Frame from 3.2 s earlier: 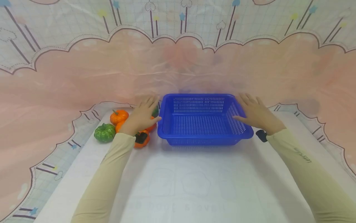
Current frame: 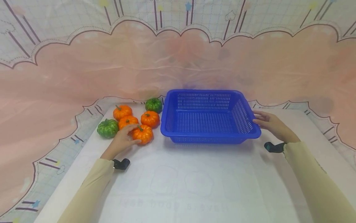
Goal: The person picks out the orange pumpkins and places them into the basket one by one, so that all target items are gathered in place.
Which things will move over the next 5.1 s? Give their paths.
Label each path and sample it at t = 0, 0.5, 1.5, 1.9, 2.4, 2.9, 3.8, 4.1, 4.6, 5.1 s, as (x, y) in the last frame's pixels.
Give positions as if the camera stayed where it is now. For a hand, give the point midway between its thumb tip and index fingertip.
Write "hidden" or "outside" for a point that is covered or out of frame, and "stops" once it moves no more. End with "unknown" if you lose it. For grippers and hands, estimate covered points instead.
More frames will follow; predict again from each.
small orange pumpkin: (143, 134) (143, 134) (144, 135) (144, 135) (144, 135) (145, 135) (145, 134) (145, 133) (142, 127) (141, 115)
left hand: (136, 133) (136, 134) (137, 134) (137, 134) (137, 134) (138, 134) (139, 134) (138, 133) (135, 127) (135, 115)

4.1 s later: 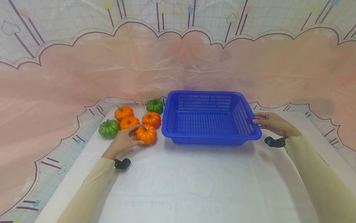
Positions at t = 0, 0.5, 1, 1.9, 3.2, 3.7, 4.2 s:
small orange pumpkin: (146, 134) (144, 127) (143, 116) (163, 101) (204, 100) (215, 105) (225, 109)
left hand: (139, 134) (136, 127) (137, 116) (159, 100) (200, 99) (209, 103) (220, 108)

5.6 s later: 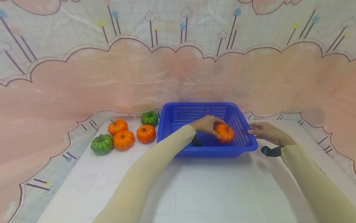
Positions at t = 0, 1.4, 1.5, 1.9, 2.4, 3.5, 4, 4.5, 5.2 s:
small orange pumpkin: (224, 133) (225, 139) stops
left hand: (219, 131) (221, 138) (220, 138) (220, 138) (219, 137) (218, 137) (218, 138) (215, 135) (211, 129)

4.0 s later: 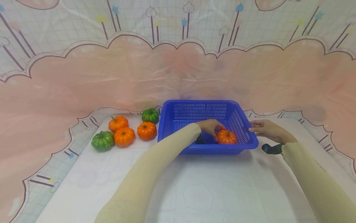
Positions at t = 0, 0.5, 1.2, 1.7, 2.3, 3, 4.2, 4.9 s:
left hand: (219, 136) (216, 133) (211, 127) (207, 121) (196, 116) (175, 110) (150, 111) (142, 120)

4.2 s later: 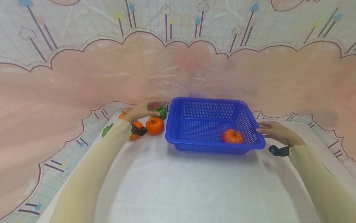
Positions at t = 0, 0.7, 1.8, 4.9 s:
left hand: (159, 108) (151, 116) (152, 119) (153, 124)

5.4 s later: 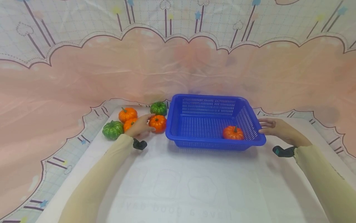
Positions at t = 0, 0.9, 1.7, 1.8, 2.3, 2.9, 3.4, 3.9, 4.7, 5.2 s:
small dark orange pumpkin: (157, 124) (160, 124) (160, 124) (160, 124) (160, 124) hidden hidden (160, 125) (158, 118) (155, 110)

